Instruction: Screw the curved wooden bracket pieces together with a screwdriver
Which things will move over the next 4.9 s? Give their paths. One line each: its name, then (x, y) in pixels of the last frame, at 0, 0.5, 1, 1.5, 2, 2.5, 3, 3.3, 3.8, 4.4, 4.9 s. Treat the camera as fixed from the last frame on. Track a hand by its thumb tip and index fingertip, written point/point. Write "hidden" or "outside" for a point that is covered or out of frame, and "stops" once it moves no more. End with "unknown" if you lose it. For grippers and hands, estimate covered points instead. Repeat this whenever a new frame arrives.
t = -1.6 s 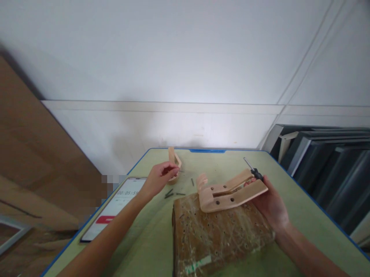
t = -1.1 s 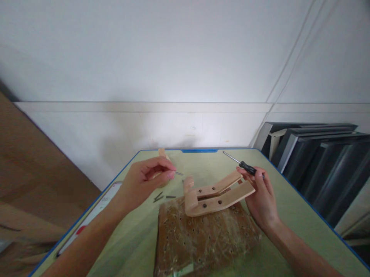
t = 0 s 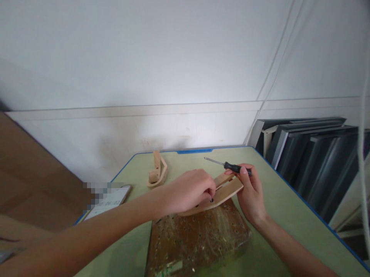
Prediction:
black-handled screwdriver: (227, 165) (228, 165) (243, 165) (239, 175) (218, 172) (214, 170) (212, 168) (213, 167) stops
curved wooden bracket assembly: (216, 196) (217, 196) (212, 198) (211, 196) (207, 196) (204, 196) stops
brown tape-wrapped block: (197, 237) (197, 237) (197, 237) (197, 237) (195, 232) (195, 232) (196, 228) stops
right hand: (242, 169)/(239, 168) (242, 169)/(239, 168) (262, 158)/(256, 162) (257, 165)/(250, 167) (220, 157)/(221, 163) (213, 157)/(215, 161) (207, 165)/(209, 155) (208, 163)/(212, 160) (208, 164)/(213, 161) (208, 164)/(213, 161) (207, 167)/(212, 161)

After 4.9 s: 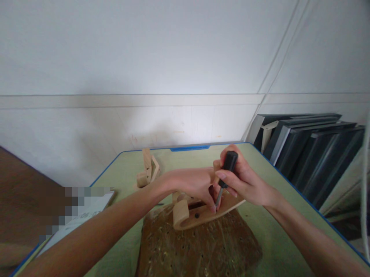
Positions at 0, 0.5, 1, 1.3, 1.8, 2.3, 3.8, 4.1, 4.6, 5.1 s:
black-handled screwdriver: (225, 175) (224, 176) (226, 179) (229, 182) (218, 184) (222, 185) (227, 187) (230, 189) (228, 185) (230, 186)
small metal screw: (216, 208) (216, 207) (216, 214) (218, 222) (211, 225) (211, 222) (219, 223) stops
left hand: (217, 213)/(220, 213) (216, 213)/(219, 213) (212, 202)/(216, 191) (198, 230)/(201, 194) (174, 238)/(180, 196) (177, 239)/(183, 211) (178, 238)/(182, 216) stops
right hand: (216, 177)/(222, 169) (216, 178)/(223, 171) (218, 179)/(224, 172) (223, 180)/(227, 170) (218, 180)/(208, 165) (232, 169)/(210, 158) (232, 179)/(223, 175) (243, 177)/(226, 172) (230, 179)/(227, 163) (224, 181)/(246, 164)

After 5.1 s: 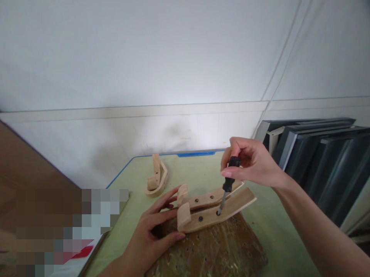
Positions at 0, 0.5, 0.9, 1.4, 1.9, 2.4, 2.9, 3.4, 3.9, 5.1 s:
right hand: (223, 179)/(242, 164) (235, 168)/(221, 169) (239, 167)/(224, 165) (235, 164)/(229, 163) (230, 166)/(247, 171) (229, 174)/(221, 169) (236, 171)/(224, 171) (228, 174)/(219, 169) (219, 178)/(217, 172) (234, 174)/(216, 161)

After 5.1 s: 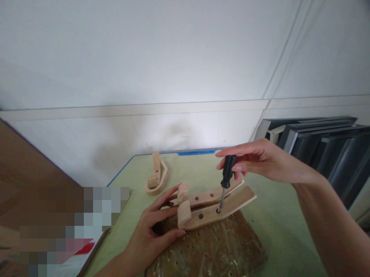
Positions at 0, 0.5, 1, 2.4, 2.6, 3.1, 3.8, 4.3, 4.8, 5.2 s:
black-handled screwdriver: (226, 181) (229, 180) (229, 181) (230, 185) (230, 185) (233, 183) (233, 186) (234, 184) (232, 180) (234, 180)
right hand: (235, 171)/(217, 158) (233, 173)/(230, 168) (226, 169)/(239, 177) (241, 172)/(232, 166) (238, 172)/(237, 169) (228, 162)/(253, 167) (251, 171)/(229, 171) (245, 170)/(230, 168) (235, 165)/(237, 166) (230, 161)/(251, 166)

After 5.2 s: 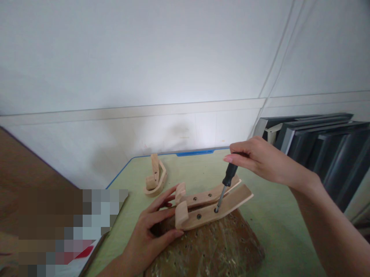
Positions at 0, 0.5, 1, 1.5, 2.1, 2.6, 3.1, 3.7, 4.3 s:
right hand: (224, 161)/(245, 165) (222, 159)/(239, 167) (228, 171)/(219, 165) (238, 170)/(220, 165) (230, 171)/(232, 172) (225, 167)/(248, 171) (225, 172)/(227, 171) (245, 174)/(228, 167) (240, 174)/(230, 168)

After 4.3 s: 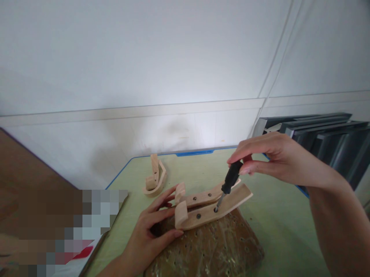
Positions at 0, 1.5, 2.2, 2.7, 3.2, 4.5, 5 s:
right hand: (239, 173)/(229, 167) (227, 166)/(257, 169) (246, 177)/(228, 173) (241, 173)/(233, 169) (233, 160)/(256, 169) (239, 171)/(237, 172) (227, 160)/(246, 165)

